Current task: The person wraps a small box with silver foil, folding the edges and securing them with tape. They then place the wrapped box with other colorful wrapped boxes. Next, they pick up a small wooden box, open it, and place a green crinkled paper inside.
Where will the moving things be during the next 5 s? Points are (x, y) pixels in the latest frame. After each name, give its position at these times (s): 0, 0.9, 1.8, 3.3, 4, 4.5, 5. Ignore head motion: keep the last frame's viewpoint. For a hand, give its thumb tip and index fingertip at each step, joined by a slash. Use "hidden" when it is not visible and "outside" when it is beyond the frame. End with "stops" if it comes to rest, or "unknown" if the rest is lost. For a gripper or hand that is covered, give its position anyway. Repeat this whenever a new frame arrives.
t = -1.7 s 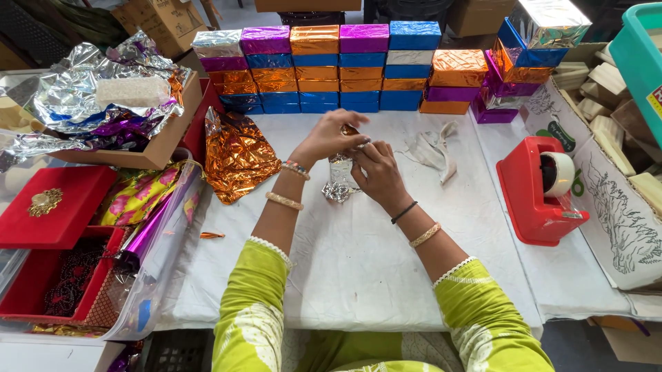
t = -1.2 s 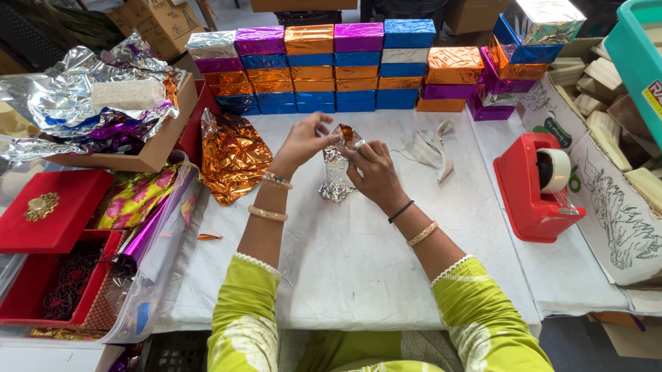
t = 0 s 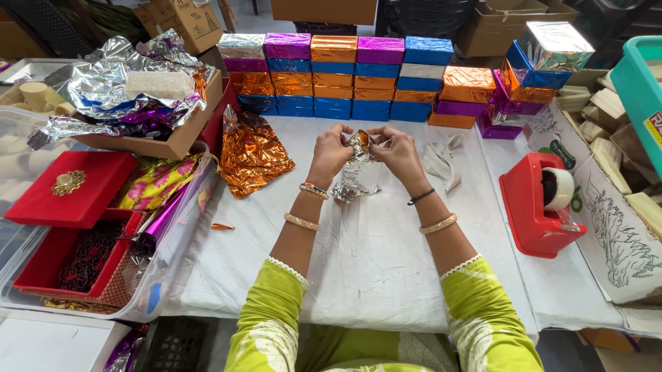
left hand: (351, 148)/(350, 133) (349, 146)/(348, 132) (346, 143)/(350, 138) (348, 152)/(352, 150) (350, 165)/(352, 161) (347, 167)/(354, 149) (345, 165)/(353, 155)
right hand: (369, 144)/(369, 131) (370, 143)/(367, 136) (367, 144)/(364, 138) (366, 154)/(363, 151) (366, 167)/(361, 155) (364, 164)/(361, 154) (367, 163)/(368, 155)

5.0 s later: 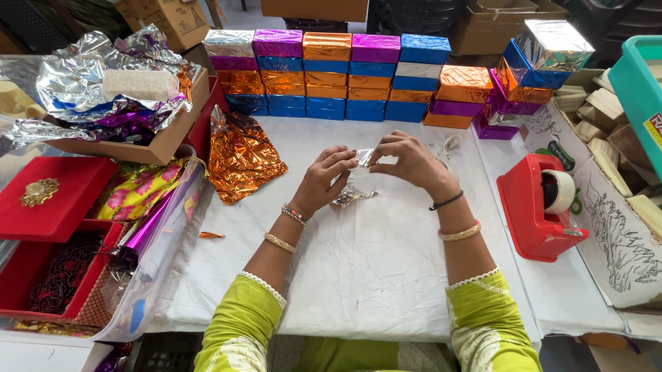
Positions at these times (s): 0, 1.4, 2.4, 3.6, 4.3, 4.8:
piece of clear tape: hidden (567, 215) (576, 238) (385, 149) (370, 152) hidden
right hand: (370, 170)/(372, 162) (576, 214)/(579, 216) (583, 236)/(607, 234) (377, 153)/(389, 143) (367, 161)/(372, 146) (374, 152)/(383, 140)

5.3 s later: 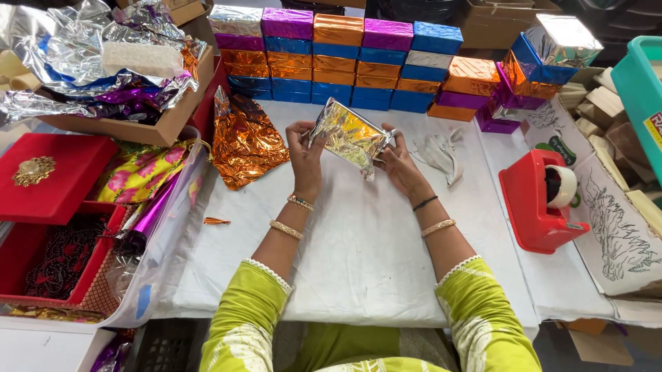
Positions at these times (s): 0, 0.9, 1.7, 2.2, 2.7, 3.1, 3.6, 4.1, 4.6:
small box wrapped in silver foil: (350, 135) (372, 154) stops
left hand: (324, 134)/(311, 125) (361, 146)/(353, 131) (376, 145)/(375, 108) (377, 132)/(376, 112) (386, 139)/(375, 109) (380, 137)/(373, 110) stops
right hand: (388, 151)/(384, 126) (388, 124)/(384, 113) (392, 123)/(392, 115) (382, 148)/(387, 138) (379, 130)/(387, 127) (397, 130)/(402, 123) (388, 134)/(397, 111) (384, 126)/(385, 111) (388, 124)/(389, 112)

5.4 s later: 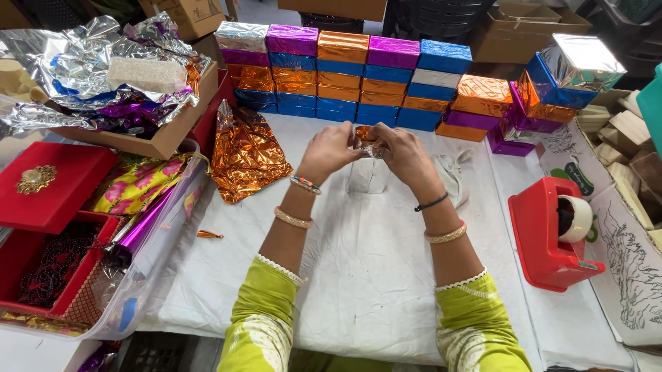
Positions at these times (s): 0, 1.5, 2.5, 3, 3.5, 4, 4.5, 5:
left hand: (366, 151)/(349, 140) (367, 142)/(361, 137) (352, 136)/(354, 122) (360, 133)/(359, 117) (359, 145)/(351, 144) (358, 146)/(359, 144) (365, 146)/(365, 140) (368, 146)/(373, 124)
right hand: (379, 147)/(373, 135) (379, 145)/(371, 139) (379, 143)/(382, 136) (383, 151)/(364, 143) (380, 152)/(364, 142) (377, 142)/(373, 130) (387, 144)/(381, 128) (397, 136)/(400, 122)

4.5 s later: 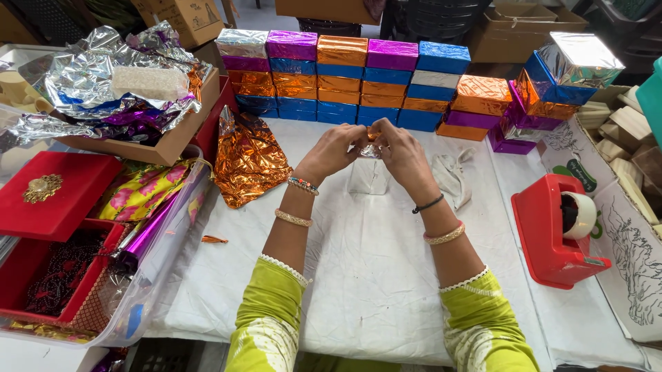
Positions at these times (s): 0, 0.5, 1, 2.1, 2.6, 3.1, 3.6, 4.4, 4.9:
left hand: (361, 149)/(361, 144) (363, 149)/(367, 127) (362, 149)/(372, 128) (364, 138)/(360, 115) (365, 142)/(366, 136) stops
right hand: (383, 147)/(376, 131) (392, 139)/(394, 125) (393, 140)/(390, 125) (386, 141)/(383, 137) (390, 139)/(385, 135) (387, 142)/(384, 134) (385, 147)/(385, 145) (388, 147)/(388, 142) (386, 144)/(388, 140)

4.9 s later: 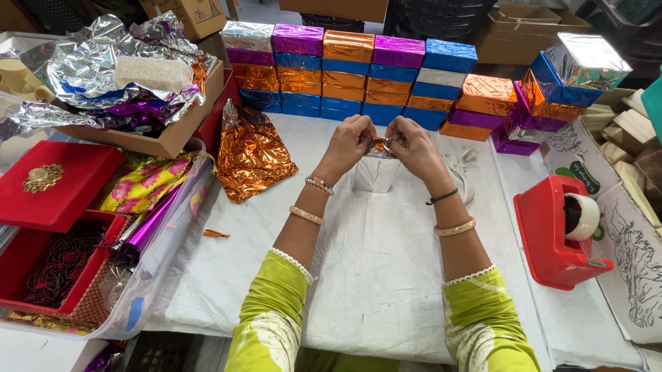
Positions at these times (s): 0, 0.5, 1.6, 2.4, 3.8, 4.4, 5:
left hand: (370, 138)/(370, 135) (370, 138)/(374, 139) (365, 136)/(370, 128) (374, 138)/(375, 131) (371, 134)/(374, 135) (371, 141)/(374, 140) (367, 147)/(369, 148)
right hand: (391, 142)/(392, 137) (392, 140)/(392, 139) (389, 141)/(391, 139) (390, 143)/(388, 137) (391, 135)/(394, 135) (390, 144)/(391, 144) (388, 162)/(388, 150)

